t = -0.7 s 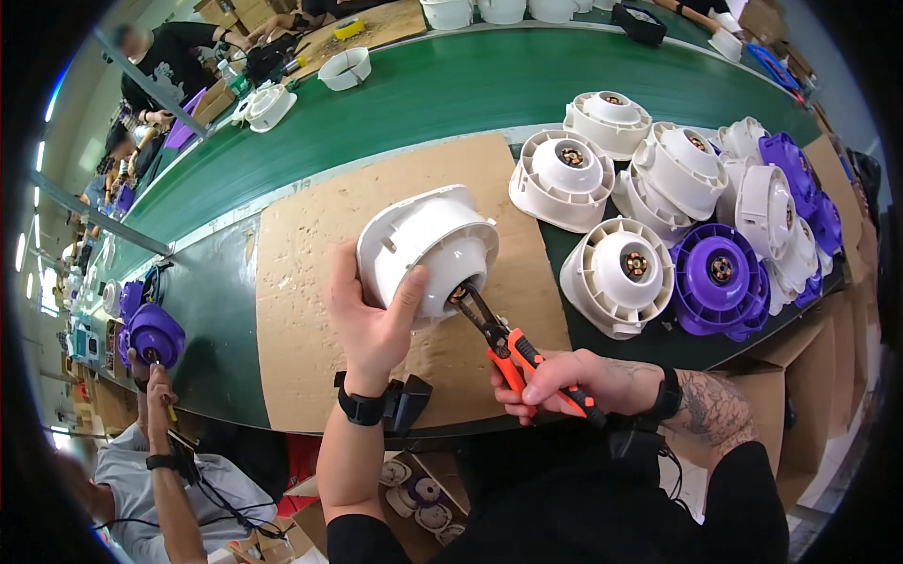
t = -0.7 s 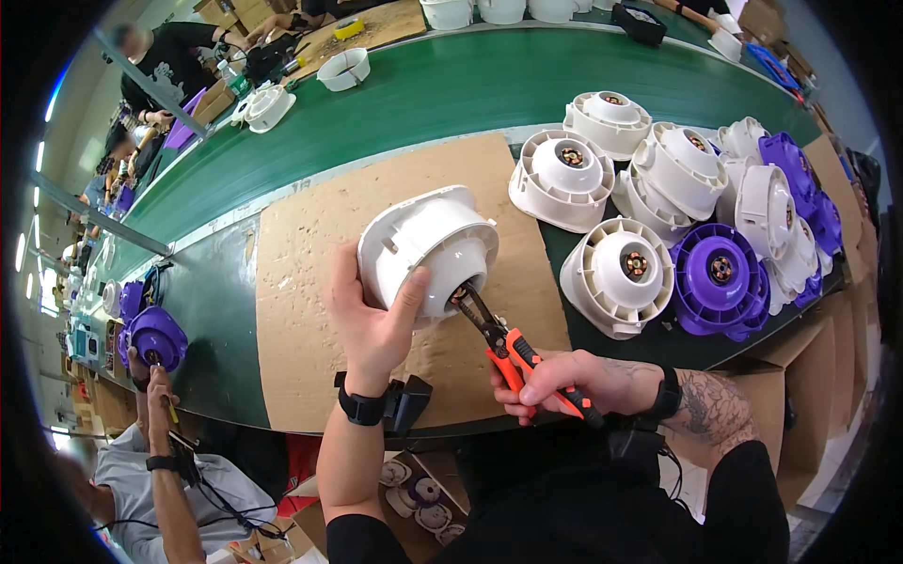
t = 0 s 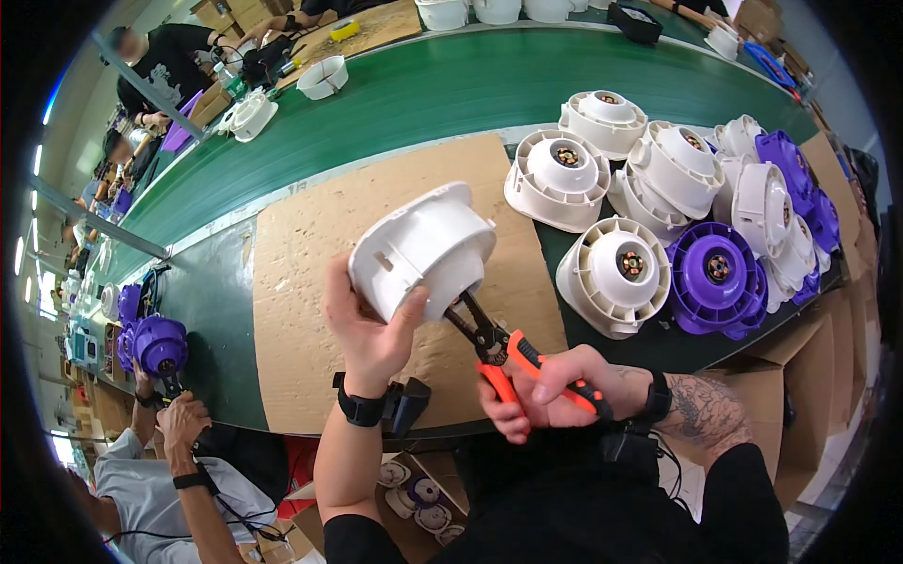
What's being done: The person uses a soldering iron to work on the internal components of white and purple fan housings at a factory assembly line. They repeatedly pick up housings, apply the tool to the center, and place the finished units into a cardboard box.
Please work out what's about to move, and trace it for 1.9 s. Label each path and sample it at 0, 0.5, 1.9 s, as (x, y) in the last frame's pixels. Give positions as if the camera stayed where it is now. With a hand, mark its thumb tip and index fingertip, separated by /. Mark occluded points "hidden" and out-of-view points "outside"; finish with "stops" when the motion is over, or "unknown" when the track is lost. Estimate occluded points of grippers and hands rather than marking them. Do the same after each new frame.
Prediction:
orange and black pliers: (499, 350) (508, 369) (503, 346)
left hand: (423, 284)/(377, 254) (436, 279)/(389, 252) (412, 266)/(381, 238)
right hand: (534, 398)/(496, 396) (562, 411)/(497, 430) (515, 377)/(494, 391)

